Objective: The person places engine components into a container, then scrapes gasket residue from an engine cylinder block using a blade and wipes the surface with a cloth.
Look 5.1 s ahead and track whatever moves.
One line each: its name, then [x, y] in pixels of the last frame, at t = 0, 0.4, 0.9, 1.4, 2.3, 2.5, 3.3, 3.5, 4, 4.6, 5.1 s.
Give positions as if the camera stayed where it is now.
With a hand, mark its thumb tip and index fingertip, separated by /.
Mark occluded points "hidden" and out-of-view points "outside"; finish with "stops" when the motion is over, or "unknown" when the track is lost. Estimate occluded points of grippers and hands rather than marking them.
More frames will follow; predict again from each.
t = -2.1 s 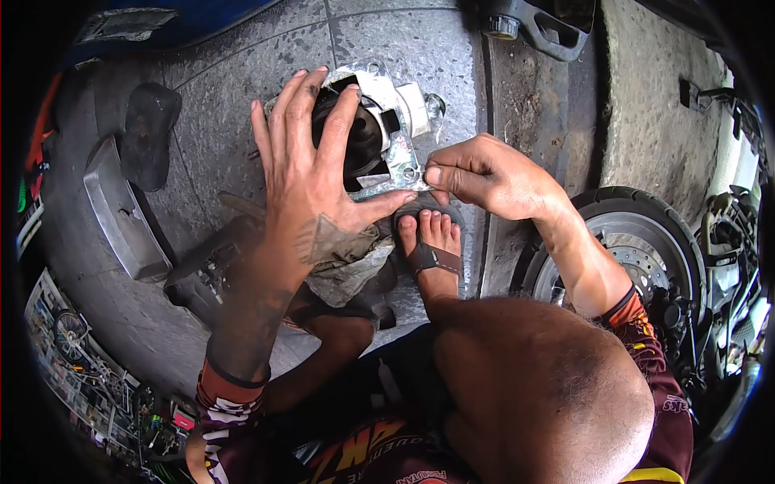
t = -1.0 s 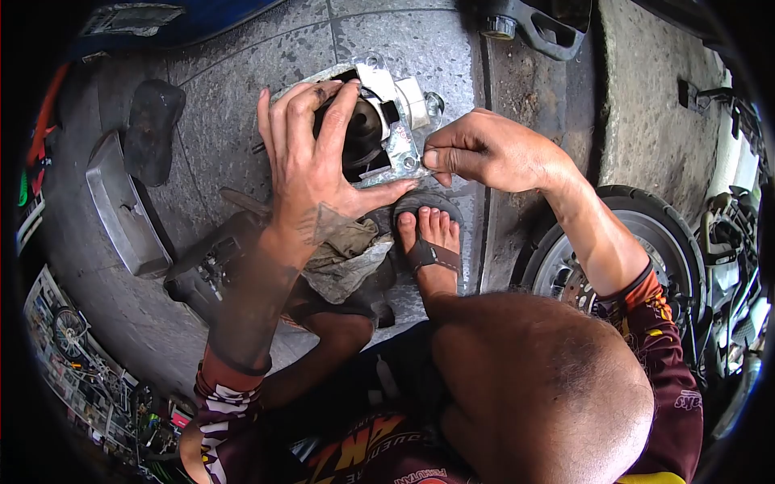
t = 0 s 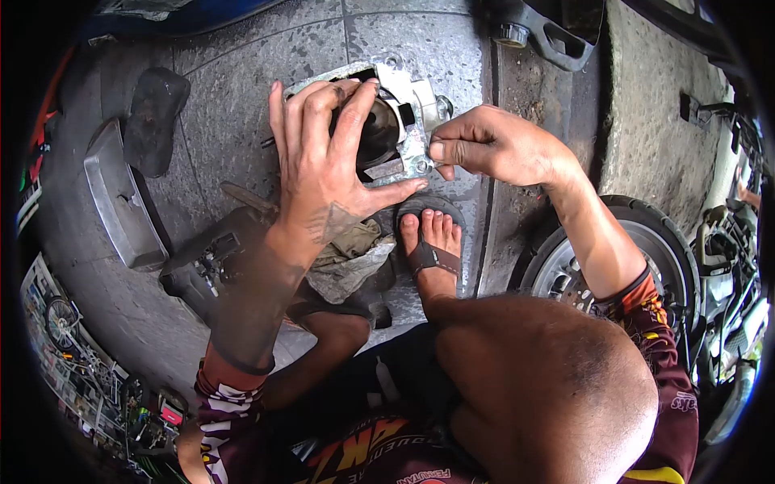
silver engine cylinder block: [369, 128] [368, 124] [370, 129] [372, 132] [366, 126] [366, 128] [364, 129] [364, 128] [384, 128] [373, 116] [387, 111]
flat metal scraper blade: [414, 168] [429, 153] [439, 148] [433, 114] [419, 112] [419, 113] [443, 111] [475, 101] [508, 116] [453, 102] [441, 86]
left hand: [416, 181]/[377, 82] [411, 179]/[372, 78] [414, 179]/[374, 79] [428, 196]/[381, 82] [425, 190]/[359, 85] [426, 190]/[362, 91] [426, 187]/[369, 89] [424, 192]/[391, 99] [383, 121]/[369, 110] [372, 17]/outside [454, 125]/[382, 38]
right hand: [430, 153]/[450, 170] [448, 142]/[458, 160] [446, 134]/[439, 172] [427, 119]/[437, 153] [420, 79]/[430, 100] [415, 78]/[422, 98] [452, 68]/[450, 100] [521, 76]/[505, 107] [529, 113]/[521, 114] [476, 108]/[466, 118] [449, 79]/[448, 114]

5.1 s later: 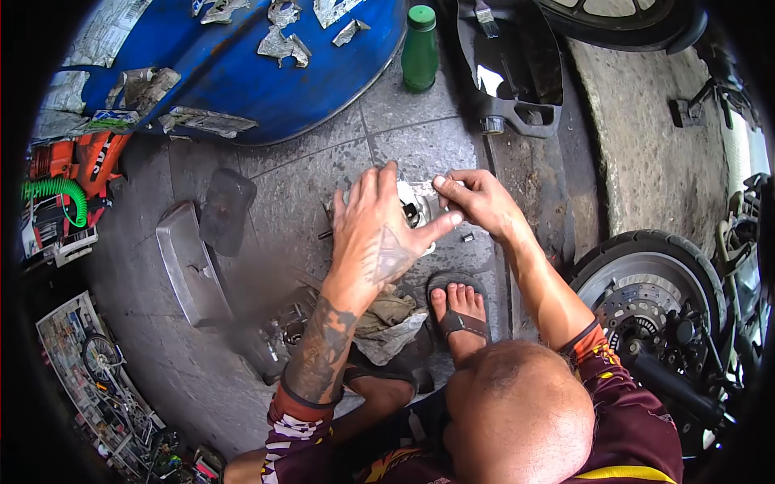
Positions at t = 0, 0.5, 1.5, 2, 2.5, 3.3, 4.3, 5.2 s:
silver engine cylinder block: [400, 212] [389, 219] [398, 221] [380, 227] stops
flat metal scraper blade: [434, 188] [421, 189] [438, 130] [444, 218] [509, 174] [426, 179] [408, 203] [398, 201]
torn pale gasket piece: [420, 238] [420, 238] [420, 238] [427, 242] [459, 188] [435, 179] stops
left hand: [439, 216]/[386, 164] [396, 206]/[364, 175] [413, 207]/[367, 162] [320, 223]/[294, 192] [389, 252]/[325, 206] [412, 269]/[359, 195] [389, 206]/[376, 180] [375, 188]/[350, 179]
right hand: [435, 182]/[444, 207] [429, 199]/[447, 182] [456, 141]/[459, 154] [428, 244]/[446, 241] [508, 191]/[497, 199] [441, 194]/[440, 197] [431, 212]/[429, 235] [416, 205]/[423, 231]

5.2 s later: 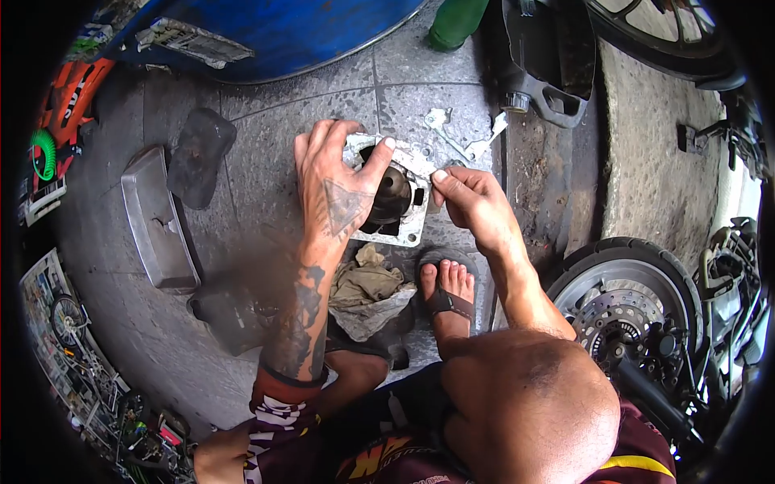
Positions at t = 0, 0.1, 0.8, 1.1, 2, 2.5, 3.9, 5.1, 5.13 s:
silver engine cylinder block: [387, 190] [388, 191] [387, 189] [386, 187] [387, 186] [388, 186] [415, 210] stops
flat metal scraper blade: [414, 165] [415, 163] [416, 158] [415, 155] [412, 150] [412, 148] [439, 188] [503, 171] [500, 175]
left hand: [390, 146]/[359, 131] [389, 147]/[358, 130] [387, 146]/[356, 129] [387, 144]/[353, 128] [386, 143]/[353, 125] [385, 144]/[355, 128] [422, 183]/[400, 144] [423, 165]/[391, 122] [426, 169]/[389, 126]
right hand: [436, 173]/[438, 203] [436, 172]/[440, 203] [435, 161]/[451, 190] [434, 159]/[452, 187] [431, 150]/[452, 176] [430, 145]/[453, 170] [461, 199]/[465, 232] [518, 194]/[506, 218] [516, 198]/[504, 224]

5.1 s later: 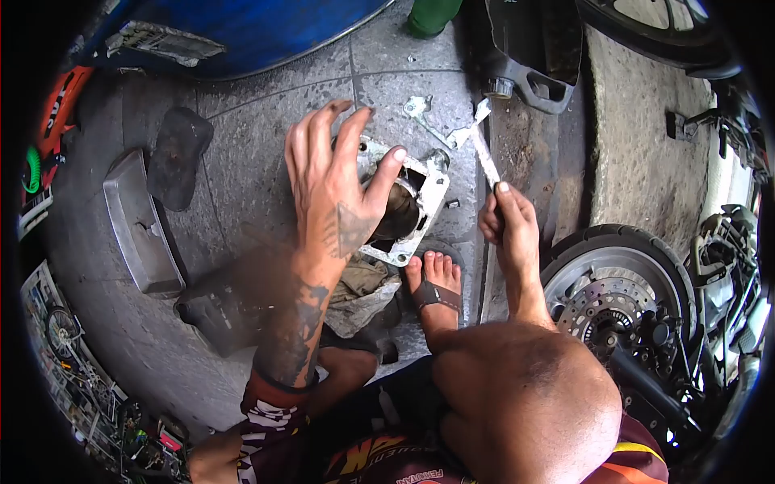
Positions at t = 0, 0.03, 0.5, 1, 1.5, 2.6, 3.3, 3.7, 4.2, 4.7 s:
silver engine cylinder block: [397, 203] [397, 203] [393, 197] [381, 195] [372, 203] stops
flat metal scraper blade: [486, 159] [482, 163] [427, 190] [439, 198] [506, 181] hidden hidden hidden hidden hidden
crumpled beige cloth: [361, 296] [361, 296] [361, 296] [361, 296] [361, 296] [361, 296] [344, 303] [187, 210] [121, 227] [133, 197]
left hand: [400, 155]/[365, 111] [403, 159]/[363, 115] [430, 216]/[369, 163] [403, 218]/[380, 155] [401, 240]/[389, 151] [297, 201]/[313, 216] [343, 295]/[333, 288] [158, 219]/[167, 203] [102, 249]/[99, 255] [133, 195]/[130, 195]
right hand: [503, 182]/[490, 208] [500, 187]/[488, 213] [449, 213]/[443, 234] [449, 221]/[447, 212] [512, 201]/[509, 182] [422, 193]/[443, 194] [476, 175]/[464, 183] [477, 165]/[466, 174] [484, 168]/[474, 176] [469, 163]/[466, 148]

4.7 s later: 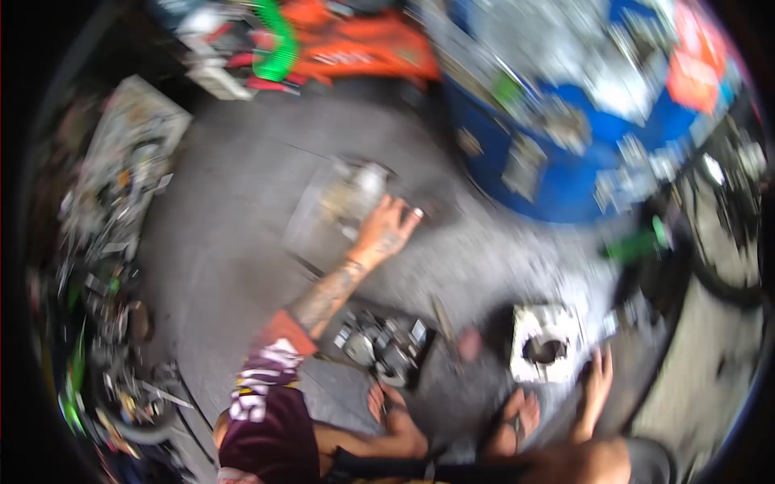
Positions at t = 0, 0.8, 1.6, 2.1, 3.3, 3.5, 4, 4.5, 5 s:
flat metal scraper blade: hidden [582, 354] [582, 344] [577, 337] [568, 345] [559, 356] [534, 389] [571, 349] [557, 372]
left hand: [419, 215]/[403, 207] [531, 334]/[516, 328] [545, 308]/[529, 286] [558, 367]/[565, 311] [559, 343]/[558, 313] [562, 342]/[558, 313] [562, 338]/[556, 310] [591, 323]/[581, 294] [589, 313]/[583, 295]
right hand: [597, 351]/[597, 343] [584, 352]/[573, 350] [585, 353]/[582, 354] [580, 345]/[581, 351] [569, 354]/[567, 362] [566, 361]/[564, 371] [544, 391]/[544, 398] [576, 353]/[572, 365] [560, 378]/[555, 391]

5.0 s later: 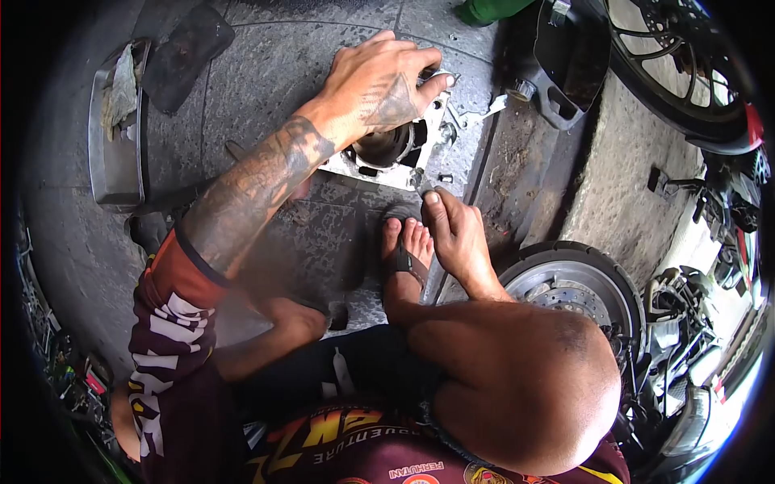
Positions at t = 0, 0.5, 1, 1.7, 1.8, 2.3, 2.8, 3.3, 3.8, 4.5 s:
silver engine cylinder block: [387, 133] [390, 133] [395, 127] [390, 130] [390, 130] [390, 133] [395, 130] [402, 126] [398, 129] [407, 123]
flat metal scraper blade: [423, 184] [421, 171] [414, 217] [439, 165] [434, 168] [441, 162] [448, 200] [465, 147] [456, 150] [473, 155]
left hand: [447, 82]/[429, 57] [442, 78]/[430, 55] [445, 71]/[435, 48] [443, 115]/[406, 46] [445, 122]/[406, 49] [440, 131]/[406, 51] [449, 120]/[392, 44] [436, 114]/[384, 44] [426, 111]/[378, 47] [427, 109]/[379, 43]
right hand: [430, 194]/[432, 212] [427, 181]/[427, 197] [420, 227]/[418, 229] [444, 178]/[442, 196] [440, 179]/[440, 197] [444, 178]/[445, 190] [452, 214]/[447, 227] [467, 161]/[460, 178] [461, 162]/[456, 184] [481, 168]/[476, 183]

